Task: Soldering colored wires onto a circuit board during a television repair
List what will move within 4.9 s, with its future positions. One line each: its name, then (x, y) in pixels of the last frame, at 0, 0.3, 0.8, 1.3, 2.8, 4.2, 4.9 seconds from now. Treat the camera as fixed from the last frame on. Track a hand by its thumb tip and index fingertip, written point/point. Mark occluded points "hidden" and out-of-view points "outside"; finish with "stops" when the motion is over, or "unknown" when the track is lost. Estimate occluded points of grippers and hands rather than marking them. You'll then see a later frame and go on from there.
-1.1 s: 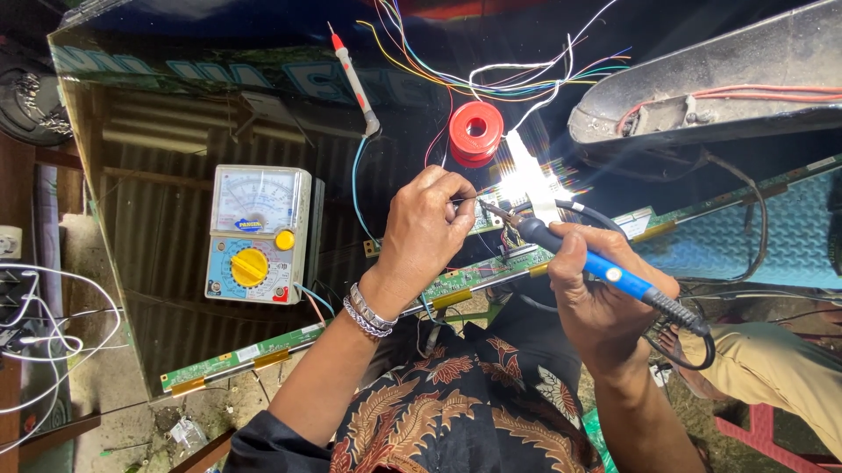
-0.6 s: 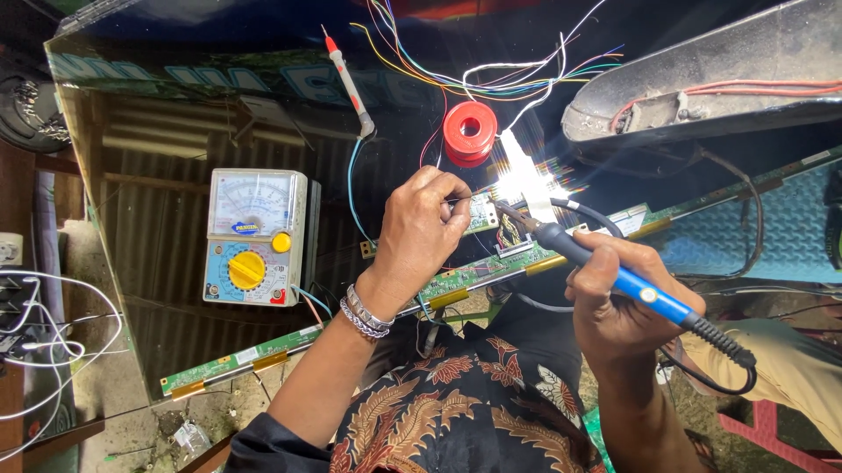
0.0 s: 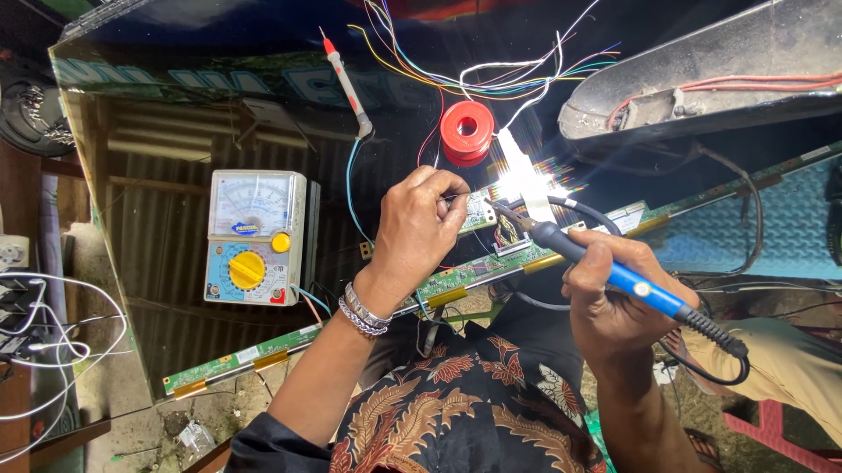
blue soldering iron: (605, 267) (606, 276) (651, 315) (513, 325) (697, 353) (661, 360) outside
red solder spool: (467, 133) (467, 133) (467, 133) (467, 133) (467, 133) (466, 137) (367, 10)
left hand: (464, 199)/(464, 192) (462, 200)/(465, 192) (412, 238)/(426, 219) (410, 280)/(420, 248) (330, 223)/(316, 206) (471, 176)/(447, 115) (364, 19)/outside
right hand: (595, 244)/(577, 236) (601, 254)/(582, 245) (665, 310)/(649, 279) (459, 345)/(498, 345) (666, 374)/(679, 366) (639, 374)/(640, 366) outside

